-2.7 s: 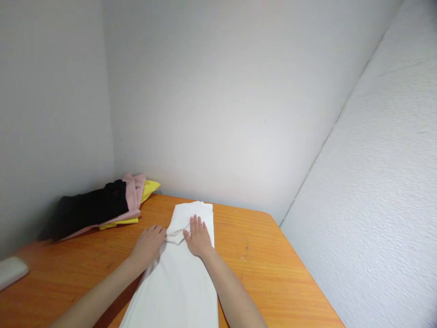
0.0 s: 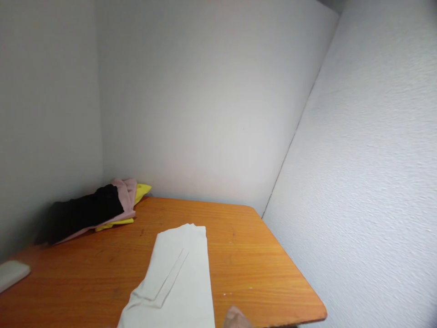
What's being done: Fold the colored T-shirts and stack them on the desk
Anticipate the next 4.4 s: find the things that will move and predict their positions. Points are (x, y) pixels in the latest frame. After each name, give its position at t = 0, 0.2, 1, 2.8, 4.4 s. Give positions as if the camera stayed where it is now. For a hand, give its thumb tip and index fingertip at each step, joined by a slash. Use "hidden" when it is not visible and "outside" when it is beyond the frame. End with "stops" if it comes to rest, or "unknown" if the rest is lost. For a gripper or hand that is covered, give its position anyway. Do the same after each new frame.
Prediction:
white T-shirt: (179, 278) (180, 278) (184, 260) (288, 276) (288, 276)
black WE11DONE heart T-shirt: (85, 211) (85, 211) (85, 211) (85, 211) (197, 305)

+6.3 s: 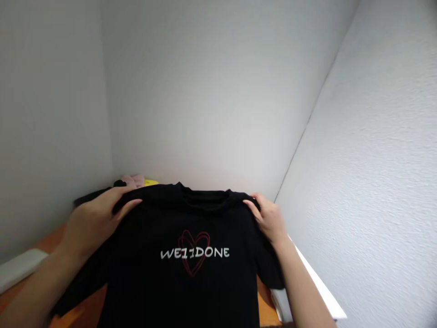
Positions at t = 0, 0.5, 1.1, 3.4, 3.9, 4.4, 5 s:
black WE11DONE heart T-shirt: (186, 264) (185, 266) (183, 274) (177, 289) (174, 282) (171, 279) (176, 262)
left hand: (136, 203)/(131, 190) (178, 235)/(179, 223) (172, 233)/(176, 223) unknown
right hand: (247, 202)/(247, 200) (204, 230)/(210, 220) (206, 228)/(210, 219) (157, 225)/(162, 222) (165, 229)/(172, 228) (161, 228)/(160, 226) (155, 261)/(164, 237)

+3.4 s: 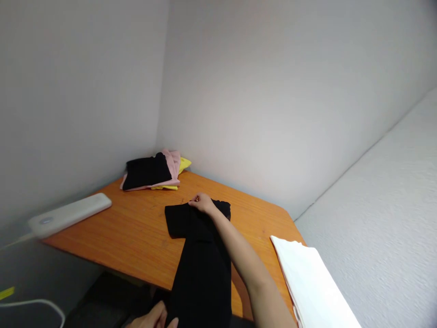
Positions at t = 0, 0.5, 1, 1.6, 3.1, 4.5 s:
black WE11DONE heart T-shirt: (203, 264) (204, 259) (203, 256) (204, 242) (209, 257) (213, 271)
right hand: (190, 202)/(195, 201) (198, 208)/(205, 209) (197, 207)/(195, 205) (190, 235)/(197, 216) (168, 323)/(188, 261) (242, 272)/(234, 283)

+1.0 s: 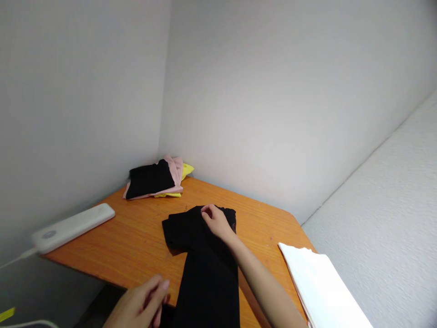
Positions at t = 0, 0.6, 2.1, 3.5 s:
black WE11DONE heart T-shirt: (210, 269) (210, 253) (216, 269) (221, 284)
right hand: (201, 215)/(200, 213) (196, 246)/(202, 225) outside/(195, 275) (252, 285)/(244, 297)

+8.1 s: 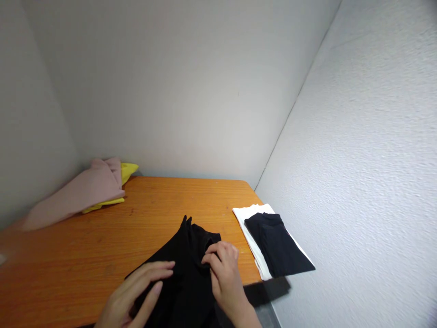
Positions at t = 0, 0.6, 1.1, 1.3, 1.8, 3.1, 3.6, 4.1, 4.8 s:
black T-shirt with small white logo: (183, 273) (183, 288) (190, 301) (191, 315) outside hidden (178, 251) stops
left hand: (160, 291)/(170, 275) (210, 245)/(214, 234) (196, 243)/(195, 247) (188, 254)/(192, 257) outside/(212, 313) unknown
right hand: (217, 266)/(204, 265) (204, 312)/(198, 304) (201, 287)/(204, 303) (207, 295)/(211, 323) outside unknown

